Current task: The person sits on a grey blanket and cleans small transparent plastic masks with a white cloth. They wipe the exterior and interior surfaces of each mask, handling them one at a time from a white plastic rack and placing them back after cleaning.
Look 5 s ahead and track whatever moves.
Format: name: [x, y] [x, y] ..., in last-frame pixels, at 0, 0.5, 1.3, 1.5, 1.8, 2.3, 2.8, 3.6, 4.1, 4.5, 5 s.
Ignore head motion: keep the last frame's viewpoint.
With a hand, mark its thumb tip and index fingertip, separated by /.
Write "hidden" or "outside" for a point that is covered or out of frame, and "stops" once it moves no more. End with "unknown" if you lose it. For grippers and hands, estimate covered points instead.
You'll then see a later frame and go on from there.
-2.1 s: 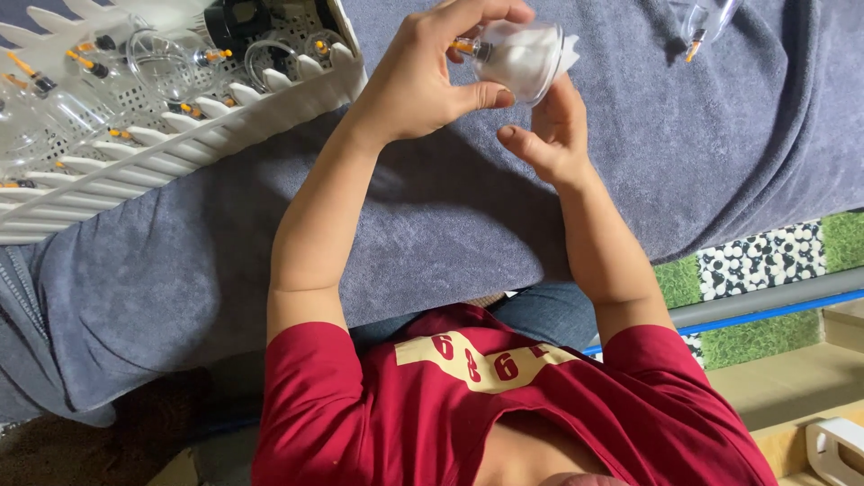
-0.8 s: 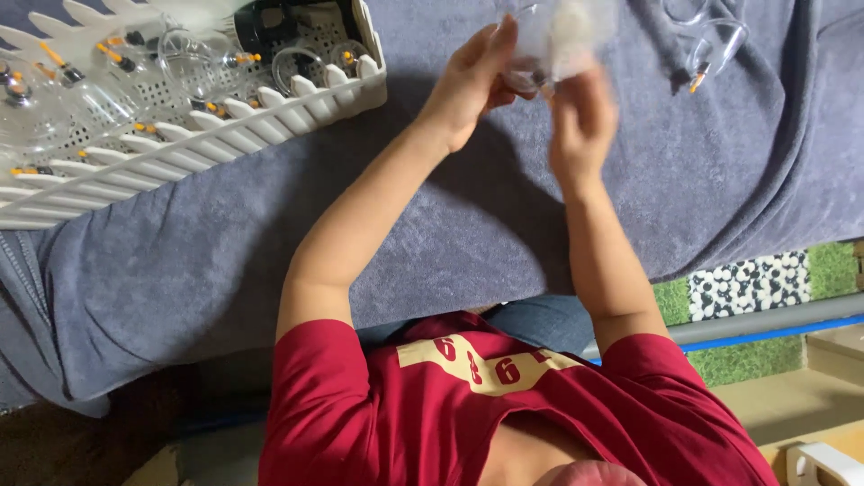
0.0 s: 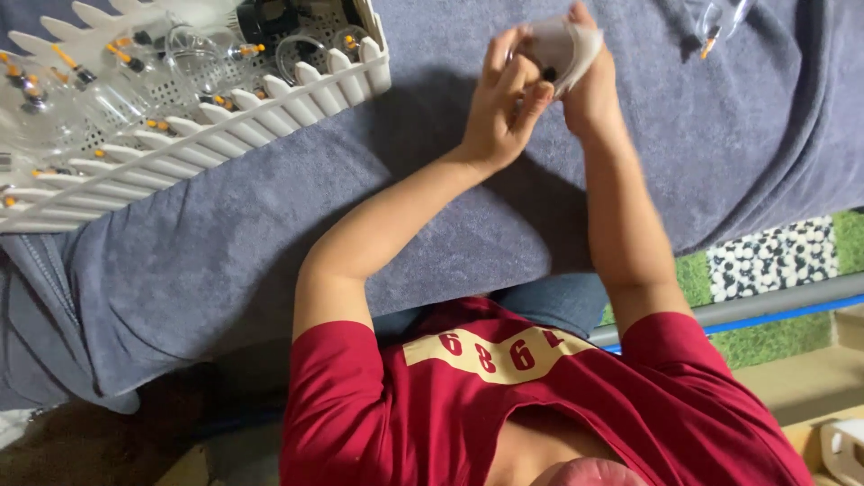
clear plastic cup with orange valve: [553, 57] [489, 15] [512, 13] [501, 9] [529, 74] [512, 5] [531, 52] [517, 87] [491, 32] [518, 111] [498, 77]
white cloth: [578, 51] [504, 24] [525, 22] [500, 47] [550, 66] [515, 37] [562, 39] [548, 74] [544, 83] [540, 92] [509, 98]
left hand: [544, 87]/[537, 89] outside outside/[503, 17] [497, 5]/outside [522, 66]/outside outside/[505, 14] [515, 12]/outside [513, 85]/outside [503, 39]/outside [544, 184]/[535, 48] [519, 111]/[515, 17]
right hand: [591, 23]/[550, 56] [556, 27]/outside outside outside [536, 7]/[520, 35] outside outside/[526, 21] [514, 6]/[509, 83] [516, 35]/[498, 25] outside/[499, 62] [520, 31]/[506, 69]

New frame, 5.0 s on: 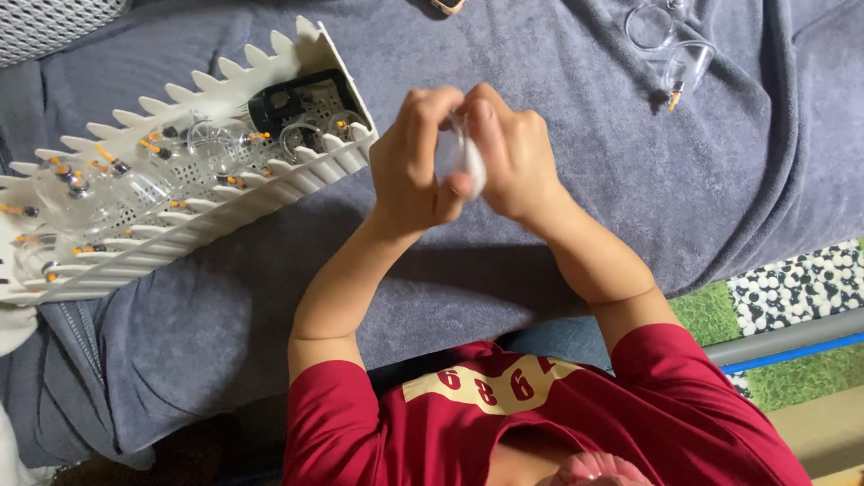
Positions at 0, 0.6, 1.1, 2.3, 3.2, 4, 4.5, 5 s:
clear plastic cup with orange valve: [454, 149] [445, 147] [460, 174] [471, 164] [444, 155] [474, 199] [479, 151] [451, 143]
white cloth: [471, 162] [454, 171] [506, 177] [507, 140] [475, 125] [508, 220] [523, 114] [497, 116]
left hand: [458, 184]/[462, 102] [414, 124]/[423, 98] [437, 198]/[437, 141] [481, 191]/[448, 136] [437, 179]/[415, 121] [437, 148]/[487, 143] [493, 169]/[462, 112] [479, 168]/[449, 85]
right hand: [471, 110]/[469, 137] [490, 148]/[474, 108] [521, 160]/[495, 123] [507, 194]/[455, 84] [508, 158]/[430, 90] [466, 257]/[474, 157] [517, 96]/[459, 94] [487, 132]/[463, 72]

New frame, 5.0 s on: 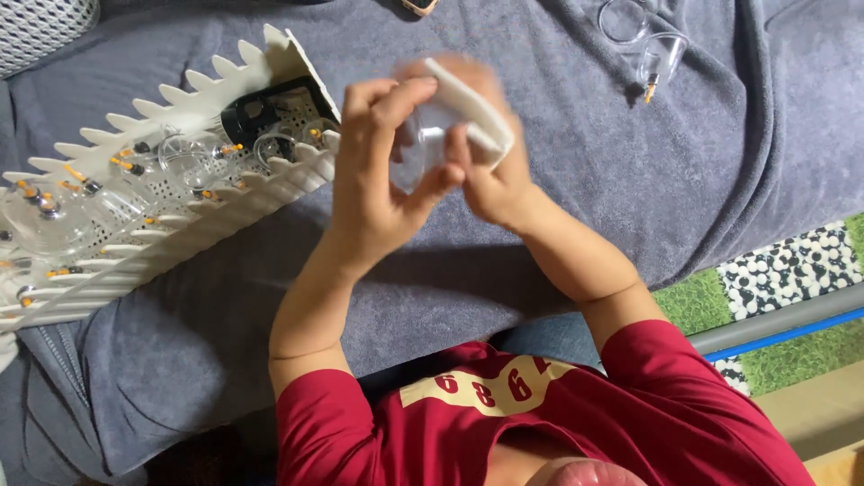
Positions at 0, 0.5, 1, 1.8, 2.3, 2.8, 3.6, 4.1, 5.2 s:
clear plastic cup with orange valve: [425, 144] [410, 162] [446, 178] [430, 132] [430, 145] [424, 116] [429, 121] [437, 131] [416, 121]
white cloth: [470, 115] [439, 152] [457, 152] [437, 108] [456, 138] [460, 105] [453, 105] [472, 98] [435, 112]
left hand: [454, 168]/[419, 86] [409, 220]/[398, 118] [494, 231]/[444, 142] [449, 160]/[408, 111] [433, 192]/[404, 89] [456, 161]/[418, 101] [472, 170]/[464, 114] [458, 157]/[430, 101] [406, 118]/[440, 85]
right hand: [460, 131]/[433, 72] [446, 194]/[408, 97] [450, 125]/[441, 151] [472, 109]/[421, 132] [450, 70]/[423, 164] [478, 114]/[431, 78] [496, 94]/[432, 59] [500, 130]/[459, 51] [458, 149]/[451, 124]

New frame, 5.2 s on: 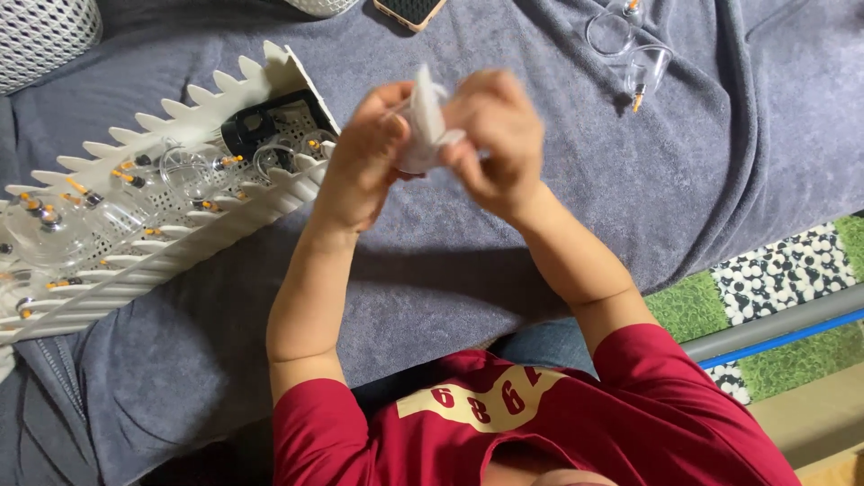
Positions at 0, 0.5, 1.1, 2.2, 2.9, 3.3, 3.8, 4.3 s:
clear plastic cup with orange valve: [409, 132] [399, 155] [373, 188] [416, 235] [396, 201] [387, 154] [390, 177] [392, 144]
white cloth: [427, 124] [387, 144] [357, 179] [397, 243] [368, 206] [361, 158] [374, 175] [372, 138]
left hand: [398, 129]/[432, 98] [414, 138]/[404, 123] [397, 175]/[370, 146] [432, 301]/[312, 162] [421, 244]/[389, 155] [426, 161]/[367, 110] [387, 226]/[400, 120] [405, 151]/[384, 98]
right hand: [449, 159]/[443, 135] [394, 220]/[396, 187] [405, 274]/[367, 225] [483, 295]/[416, 232] [464, 324]/[385, 259] [381, 218]/[357, 177] [443, 266]/[382, 183] [431, 240]/[378, 184]

